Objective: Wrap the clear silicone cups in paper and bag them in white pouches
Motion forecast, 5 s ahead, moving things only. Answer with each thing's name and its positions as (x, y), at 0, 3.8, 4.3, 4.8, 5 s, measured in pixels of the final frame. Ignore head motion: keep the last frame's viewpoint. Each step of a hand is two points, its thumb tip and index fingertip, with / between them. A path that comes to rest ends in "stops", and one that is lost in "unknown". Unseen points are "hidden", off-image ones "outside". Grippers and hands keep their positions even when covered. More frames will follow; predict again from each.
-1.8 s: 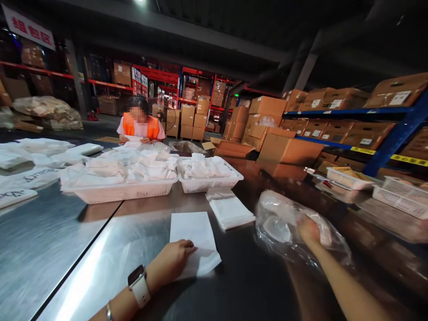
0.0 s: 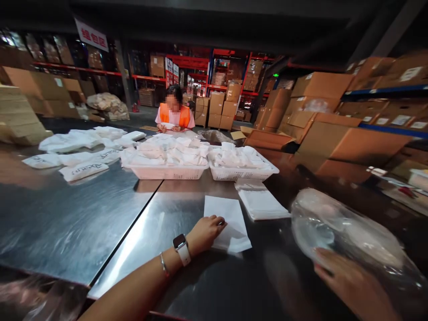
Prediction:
white pouch: (227, 223) hidden (241, 230) stops

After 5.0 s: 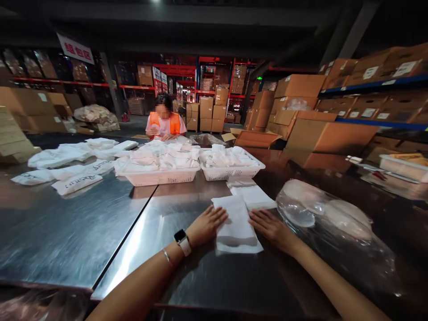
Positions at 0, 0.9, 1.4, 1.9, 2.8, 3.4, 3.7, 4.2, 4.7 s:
white pouch: (235, 224) (237, 224) (241, 223) (239, 230) (236, 236) (234, 221) (232, 223) (232, 223) (232, 219)
left hand: (216, 227)/(228, 216) (227, 243)/(228, 243) (222, 237)/(225, 238) (219, 236)/(226, 235) (223, 248)/(234, 241) (217, 214)/(215, 225) (215, 212)/(214, 223) (218, 215)/(210, 227) (225, 235)/(233, 227)
right hand: (261, 226)/(248, 222) (251, 232)/(242, 229) (258, 230)/(246, 228) (257, 233)/(247, 230) (252, 239)/(244, 238) (253, 219)/(250, 230) (250, 219)/(252, 231) (249, 223)/(254, 232) (250, 225)/(237, 214)

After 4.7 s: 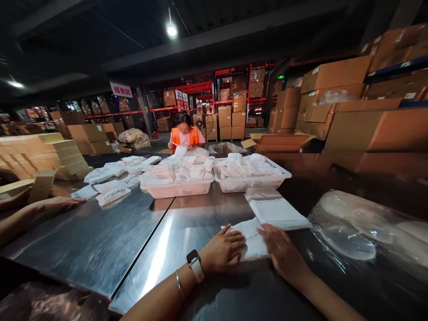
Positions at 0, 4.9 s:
white pouch: (249, 240) (258, 157)
left hand: (240, 260)/(250, 250) (226, 236)/(234, 232)
right hand: (274, 249)/(256, 234) (244, 239)/(238, 242)

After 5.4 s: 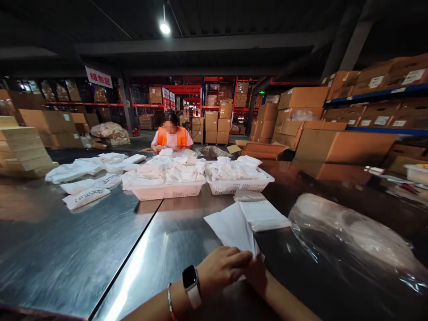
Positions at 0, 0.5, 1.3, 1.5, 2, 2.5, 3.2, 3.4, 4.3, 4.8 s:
white pouch: (234, 232) (235, 226) (239, 229) (235, 228) (240, 237) (244, 238) (246, 232) (246, 232) (247, 249) (249, 248)

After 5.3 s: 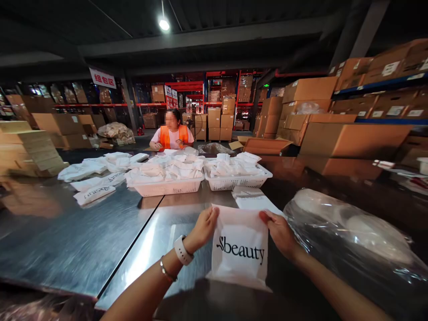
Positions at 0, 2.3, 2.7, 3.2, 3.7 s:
white pouch: (240, 247) (230, 225) (228, 227) (233, 226) (232, 222)
left hand: (220, 206)/(220, 221) (213, 215)/(215, 225) (211, 219)/(211, 226) (233, 248)/(235, 226) (218, 238)/(230, 225)
right hand: (260, 211)/(257, 223) (243, 217)/(249, 232) (243, 216)/(249, 231) (244, 218)/(247, 224) (237, 230)/(240, 211)

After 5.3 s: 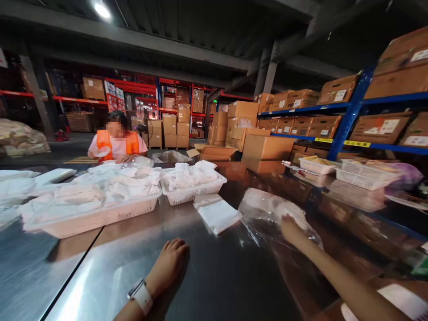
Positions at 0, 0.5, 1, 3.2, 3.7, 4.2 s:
clear silicone cup: hidden hidden hidden hidden (273, 244) (246, 279)
left hand: (178, 255)/(190, 249) (178, 256)/(188, 250) (178, 256)/(190, 249) (188, 268)/(191, 273) stops
right hand: (278, 218)/(281, 224) (272, 199)/(275, 199) (271, 204)/(275, 208) unknown

